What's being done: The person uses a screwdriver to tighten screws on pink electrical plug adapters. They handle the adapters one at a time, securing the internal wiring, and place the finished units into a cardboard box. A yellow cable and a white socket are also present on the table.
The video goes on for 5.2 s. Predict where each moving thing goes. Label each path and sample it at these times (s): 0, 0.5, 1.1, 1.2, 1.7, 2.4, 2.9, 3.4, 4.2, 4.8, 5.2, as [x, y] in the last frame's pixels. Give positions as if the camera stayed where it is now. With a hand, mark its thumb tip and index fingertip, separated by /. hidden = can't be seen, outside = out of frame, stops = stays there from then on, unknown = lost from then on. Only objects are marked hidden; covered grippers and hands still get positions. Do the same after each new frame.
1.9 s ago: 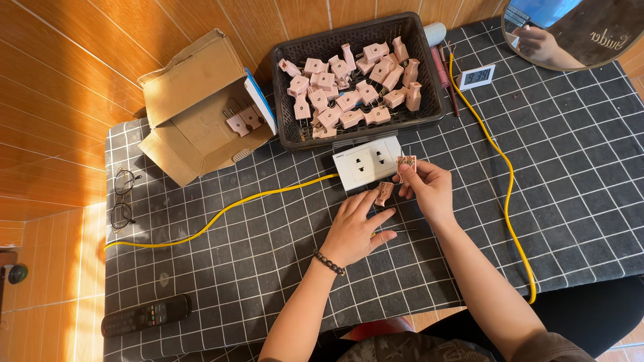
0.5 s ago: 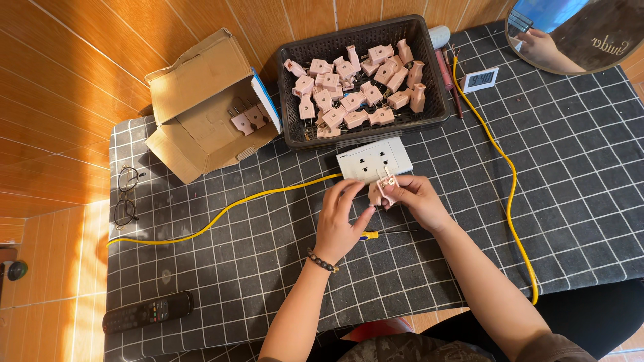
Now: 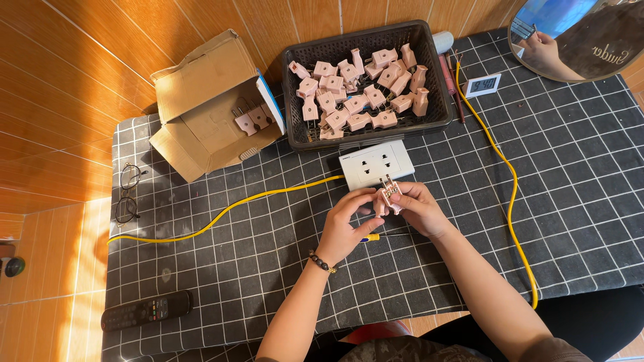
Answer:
pink plug with metal prongs: [391, 193] [383, 191] [375, 197] [374, 196] [413, 167] [388, 183] [371, 197] [403, 169] [405, 167] [402, 169] [401, 170]
yellow and blue screwdriver: [373, 237] [373, 237] [373, 237] [373, 237] [373, 237] [373, 237] [373, 237] [373, 237] [356, 199] [360, 206] [359, 197]
left hand: [385, 220]/[377, 195] [374, 211]/[365, 192] [376, 212]/[372, 196] [376, 211]/[373, 196] [383, 214]/[387, 208] [378, 208]/[377, 207] [370, 200]/[367, 201] [370, 230]/[370, 215] [360, 204]/[356, 196] [364, 211]/[360, 205] [361, 202]/[359, 197]
right hand: [387, 195]/[380, 200] [382, 189]/[374, 195] [379, 191]/[368, 198] [375, 196]/[367, 196] [413, 167]/[405, 165] [387, 184]/[382, 181] [366, 210]/[362, 193] [398, 178]/[395, 170] [403, 173]/[401, 166] [398, 179]/[398, 170] [396, 179]/[403, 167]

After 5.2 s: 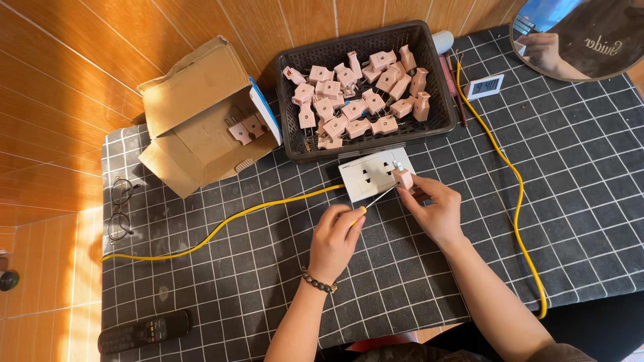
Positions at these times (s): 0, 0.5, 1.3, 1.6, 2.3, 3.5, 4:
left hand: [363, 216]/[362, 210] [356, 210]/[358, 204] stops

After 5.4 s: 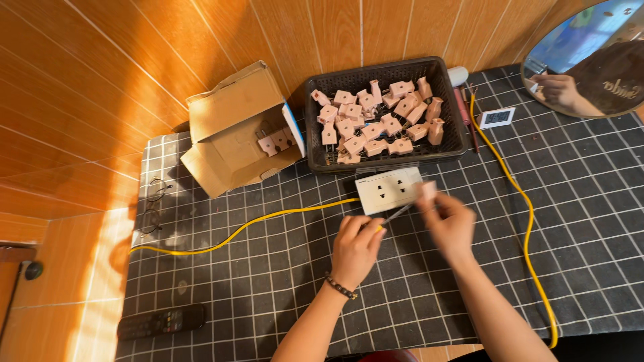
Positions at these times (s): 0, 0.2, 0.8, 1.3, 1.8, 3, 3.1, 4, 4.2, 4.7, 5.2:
pink plug with metal prongs: [426, 192] [460, 180] [335, 213] [254, 150] hidden [258, 153] stops
yellow and blue screwdriver: [378, 227] [395, 244] [392, 254] [392, 254] [392, 254] [392, 254] [392, 254] [392, 254] [392, 254] [390, 240] [364, 223]
pink plug with metal prongs: [327, 114] [327, 114] [327, 114] [327, 114] [327, 114] hidden hidden [413, 215] [414, 210] [422, 208] [424, 205]
left hand: [383, 229]/[383, 221] [396, 243]/[397, 238] [331, 210]/[330, 207] [249, 147]/[247, 143] [274, 146]/[277, 134] [332, 128]/[334, 123] [331, 123]/[333, 120] [393, 235]/[402, 219] [384, 222]/[391, 215] [378, 242]/[388, 233] [370, 226]/[367, 213]
right hand: [424, 199]/[428, 193] [449, 186]/[457, 178] [379, 237]/[376, 223] [384, 229]/[378, 226] [384, 230]/[379, 226] [389, 225]/[385, 222] [389, 224]/[385, 222] [420, 195]/[403, 209] [425, 191]/[404, 197] [432, 194]/[417, 187] [435, 194]/[423, 183]

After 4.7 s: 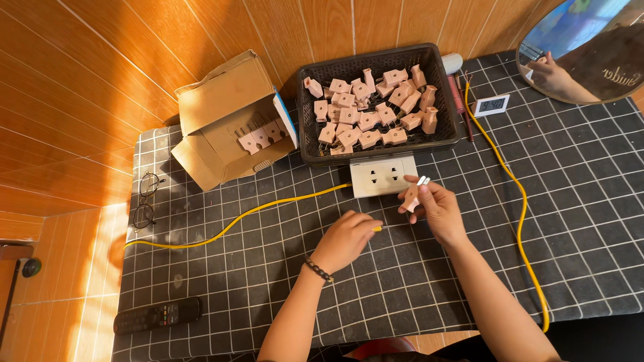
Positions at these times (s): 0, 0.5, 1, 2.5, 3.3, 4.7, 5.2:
yellow and blue screwdriver: [376, 228] [348, 211] [348, 211] [347, 215] [346, 215] [349, 211] [356, 213]
pink plug with metal prongs: [414, 197] [415, 194] [408, 189] [412, 184] [410, 184] [416, 193] [408, 195]
left hand: [369, 232]/[380, 222] [360, 215]/[357, 203] [361, 215]/[360, 198] [358, 216]/[358, 205] [357, 216]/[356, 203] [357, 216]/[356, 208] [362, 220]/[361, 212]
right hand: [423, 183]/[408, 176] [425, 182]/[414, 172] [424, 183]/[408, 171] [418, 187]/[413, 169] [418, 188]/[413, 168] [412, 197]/[408, 178] [419, 186]/[396, 180]

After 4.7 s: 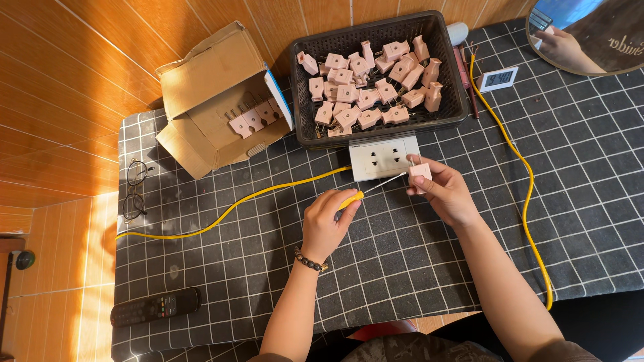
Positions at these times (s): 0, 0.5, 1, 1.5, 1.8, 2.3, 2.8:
left hand: [358, 201]/[357, 192] [364, 204]/[362, 197] [357, 201]/[363, 195] [358, 203]/[364, 195] [346, 196]/[355, 193] stops
right hand: [415, 179]/[410, 159] [423, 167]/[399, 162] [419, 174]/[402, 160] [415, 183]/[411, 160] [412, 189]/[409, 163] stops

